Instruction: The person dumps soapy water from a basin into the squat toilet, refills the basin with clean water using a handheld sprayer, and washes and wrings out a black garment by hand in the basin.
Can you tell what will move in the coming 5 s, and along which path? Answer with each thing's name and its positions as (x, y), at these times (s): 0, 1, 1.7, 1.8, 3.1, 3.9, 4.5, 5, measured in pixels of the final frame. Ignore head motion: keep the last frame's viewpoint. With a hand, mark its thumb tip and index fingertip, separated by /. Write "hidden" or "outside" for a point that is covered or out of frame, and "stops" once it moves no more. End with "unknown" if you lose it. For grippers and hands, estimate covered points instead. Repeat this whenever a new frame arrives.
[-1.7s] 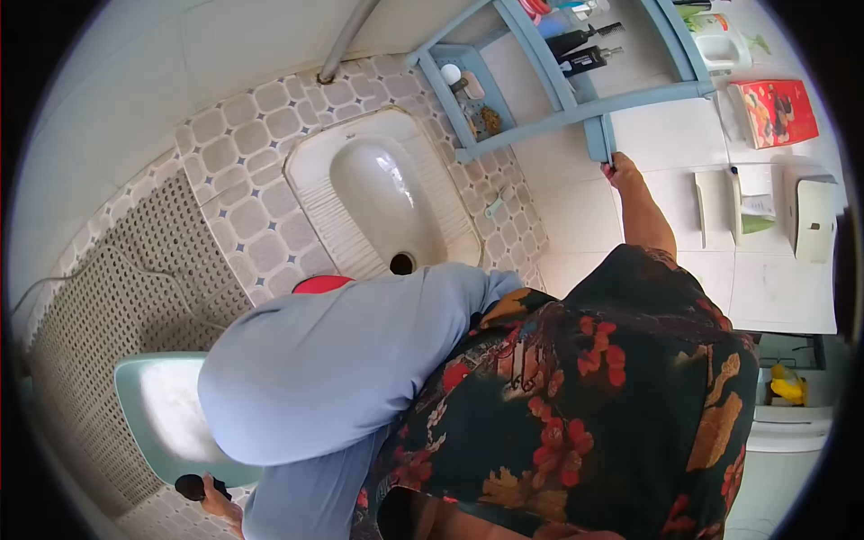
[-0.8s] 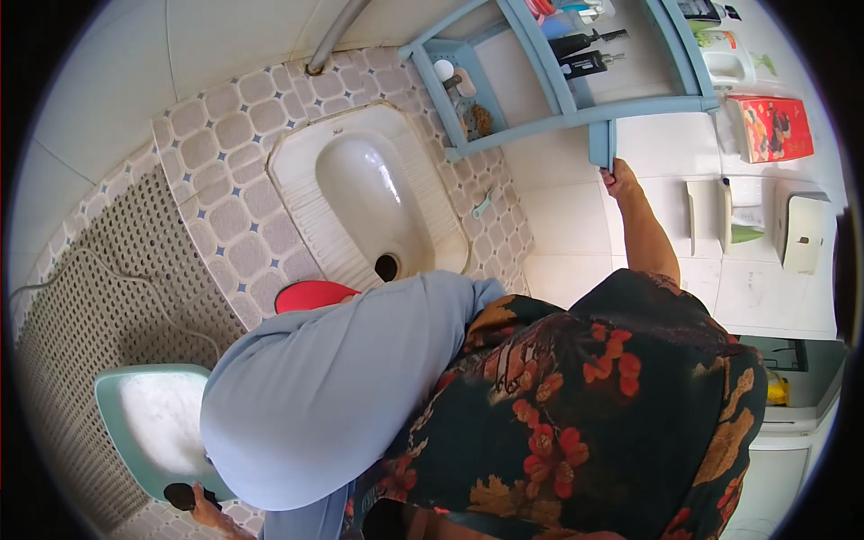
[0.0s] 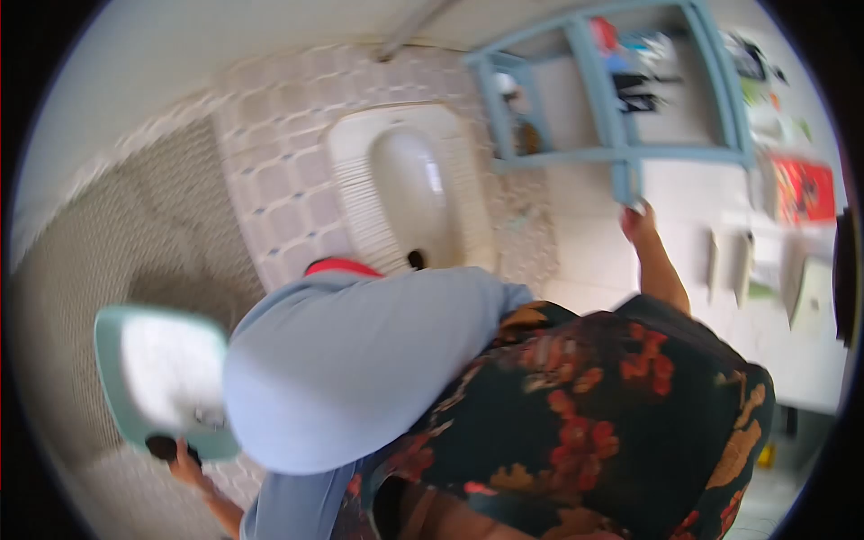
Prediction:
teal plastic basin: (167, 381) (167, 395) (173, 391) (172, 387) (256, 151) (383, 91) (418, 111) (382, 76)
black garment: (165, 447) (181, 476) (197, 472) (197, 472) (140, 186) (359, 141) (410, 185) (301, 104)
chrome handheld sprayer with hose: (208, 417) (227, 386) (159, 299) (144, 288) (345, 83) (454, 132) (461, 146) (455, 129)
left hand: (178, 438)/(180, 440) (187, 456)/(178, 457) (200, 451)/(192, 449) (200, 450)/(192, 449) (193, 191)/(179, 176) (378, 149)/(377, 139) (402, 160)/(391, 142) (339, 122)/(337, 111)
right hand: (638, 202)/(627, 206) (230, 410)/(209, 400) (172, 328)/(171, 320) (152, 306)/(144, 296) (372, 107)/(358, 100) (424, 128)/(424, 126) (438, 143)/(440, 137) (442, 140)/(445, 141)

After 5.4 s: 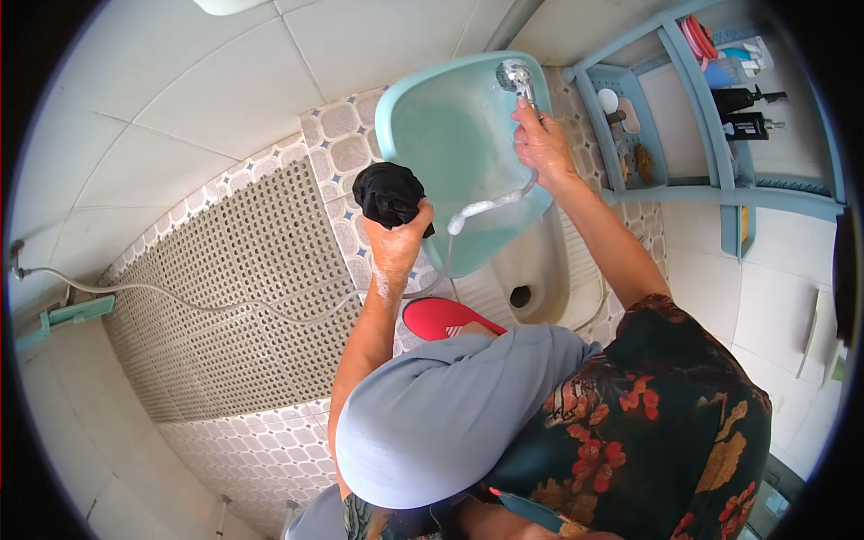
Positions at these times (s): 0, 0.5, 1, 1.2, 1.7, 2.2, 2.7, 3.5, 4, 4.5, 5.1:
teal plastic basin: (466, 155) (462, 170) (473, 183) (479, 190) (481, 193) (479, 194) (476, 196) (501, 156) (530, 185) (507, 150) (482, 152)
black garment: (389, 193) (387, 189) (386, 192) (396, 191) (395, 198) (393, 202) (387, 200) (439, 184) (528, 274) (423, 193) (395, 185)
chrome handheld sprayer with hose: (517, 82) (513, 92) (505, 108) (502, 113) (461, 132) (449, 148) (467, 133) (520, 174) (512, 181) (505, 188) (484, 205)
left hand: (425, 202)/(415, 195) (424, 202)/(414, 193) (426, 207)/(416, 196) (435, 210)/(425, 198) (432, 217)/(427, 207) (430, 219)/(424, 205) (425, 217)/(419, 204) (463, 209)/(458, 189) (518, 248)/(507, 233) (453, 207)/(450, 195) (429, 199)/(422, 189)
right hand: (517, 105)/(515, 124) (522, 104)/(500, 122) (516, 118)/(500, 137) (509, 115)/(497, 135) (473, 134)/(465, 155) (454, 161)/(456, 179) (474, 147)/(471, 164) (525, 185)/(522, 202) (534, 219)/(536, 223) (514, 211)/(519, 221) (498, 225)/(511, 224)

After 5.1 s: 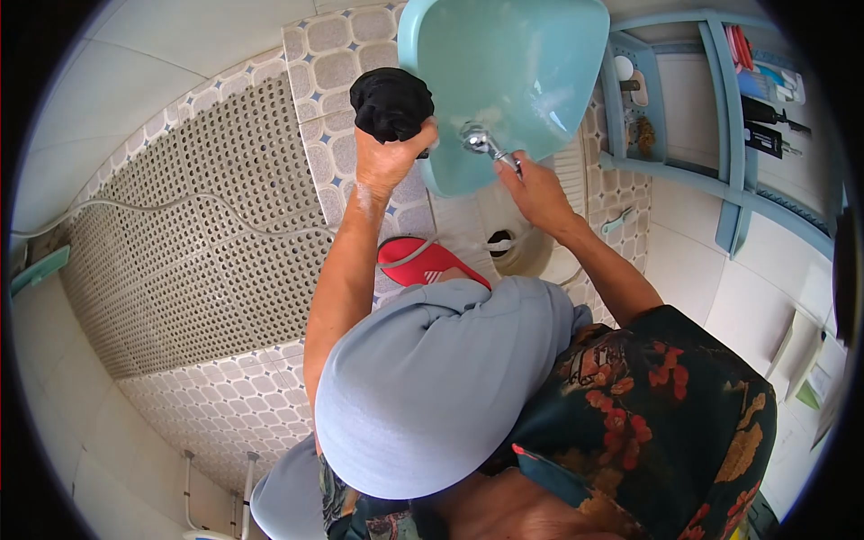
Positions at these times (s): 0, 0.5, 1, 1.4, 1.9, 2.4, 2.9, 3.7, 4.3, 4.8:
teal plastic basin: (502, 84) (549, 72) (545, 77) (520, 93) (509, 107) (522, 126) (535, 135) (536, 129) (511, 92) (512, 77)
black garment: (391, 104) (507, 174) (464, 99) (425, 106) (420, 107) (403, 120) (411, 125) (411, 124) (398, 110) (412, 99)
chrome handheld sprayer with hose: (485, 143) (549, 148) (584, 113) (616, 47) (590, 38) (542, 53) (512, 67) (474, 86) (459, 120) (549, 94)
left hand: (430, 125)/(423, 113) (499, 158)/(493, 128) (481, 134)/(475, 96) (456, 131)/(450, 109) (456, 135)/(448, 116) (452, 139)/(437, 118) (457, 146)/(443, 129) (457, 145)/(448, 133) (441, 135)/(429, 119) (448, 125)/(441, 100)
right hand: (499, 167)/(511, 168) (546, 159)/(538, 175) (580, 135)/(574, 149) (613, 75)/(602, 88) (592, 69)/(571, 74) (553, 74)/(528, 80) (526, 83)/(504, 96) (490, 94)/(482, 115) (477, 126)/(477, 147) (558, 111)/(546, 127)

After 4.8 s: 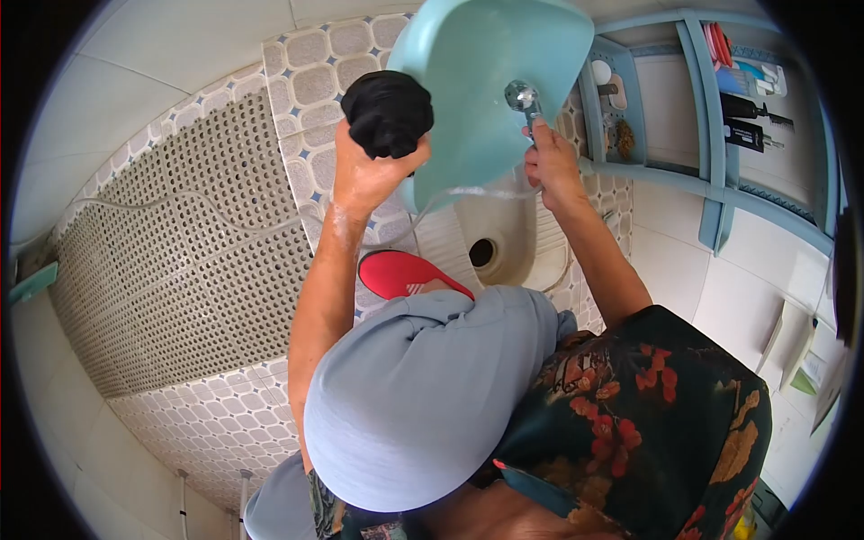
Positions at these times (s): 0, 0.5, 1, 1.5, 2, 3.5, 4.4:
teal plastic basin: (486, 88) (542, 88) (493, 138) (526, 31) (549, 36) (198, 371) (224, 328)
black garment: (387, 113) (579, 183) (492, 56) (518, 70) (564, 151) (231, 474) (239, 421)
chrome handheld sprayer with hose: (525, 103) (545, 102) (562, 101) (545, 133) hidden (194, 418) (235, 354)
left hand: (423, 139)/(416, 113) (526, 166)/(549, 126) (486, 107)/(476, 76) (490, 113)/(493, 65) (521, 133)/(519, 74) (232, 457)/(226, 453) (241, 411)/(239, 406)
right hand: (535, 119)/(523, 135) (528, 180)/(529, 154) (562, 127)/(569, 133) (551, 143)/(553, 165) (544, 151)/(552, 154) (200, 392)/(183, 374) (253, 343)/(245, 324)

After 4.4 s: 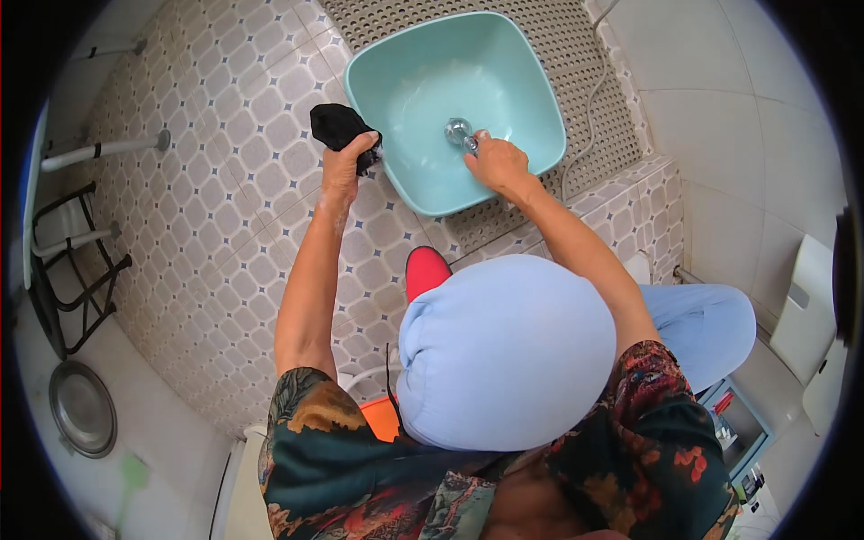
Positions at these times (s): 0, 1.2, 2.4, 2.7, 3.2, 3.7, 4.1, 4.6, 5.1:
black garment: (340, 128) (404, 83) (408, 82) (430, 86) (448, 92) stops
left hand: (372, 136)/(367, 130) (441, 104)/(426, 97) (441, 105)/(418, 72) (449, 109)/(420, 87) (443, 115)/(426, 92) (443, 119)/(428, 93) stops
right hand: (469, 156)/(484, 145) (489, 100)/(491, 107) (485, 106)/(480, 110) (530, 34)/(529, 45) unknown

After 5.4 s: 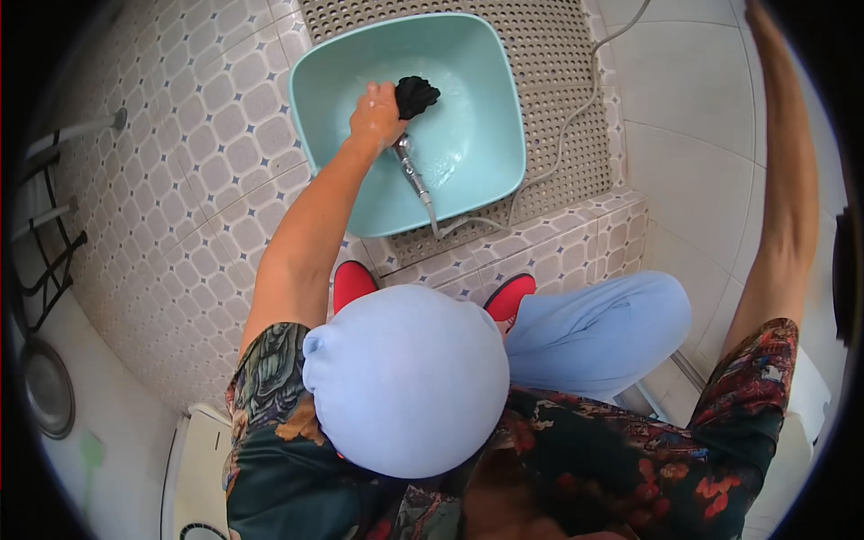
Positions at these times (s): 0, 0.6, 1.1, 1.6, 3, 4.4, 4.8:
black garment: (414, 96) (418, 126) (420, 89) (417, 102) (417, 102) (417, 102) (408, 102)
chrome handheld sprayer with hose: (408, 162) (408, 162) (399, 192) (401, 207) (395, 205) (396, 196) (387, 194)
left hand: (402, 122)/(390, 98) (415, 146)/(392, 105) (402, 145)/(397, 140) (398, 169)/(392, 154) (395, 163)/(386, 156) (397, 148)/(386, 146) (384, 170)/(378, 146)

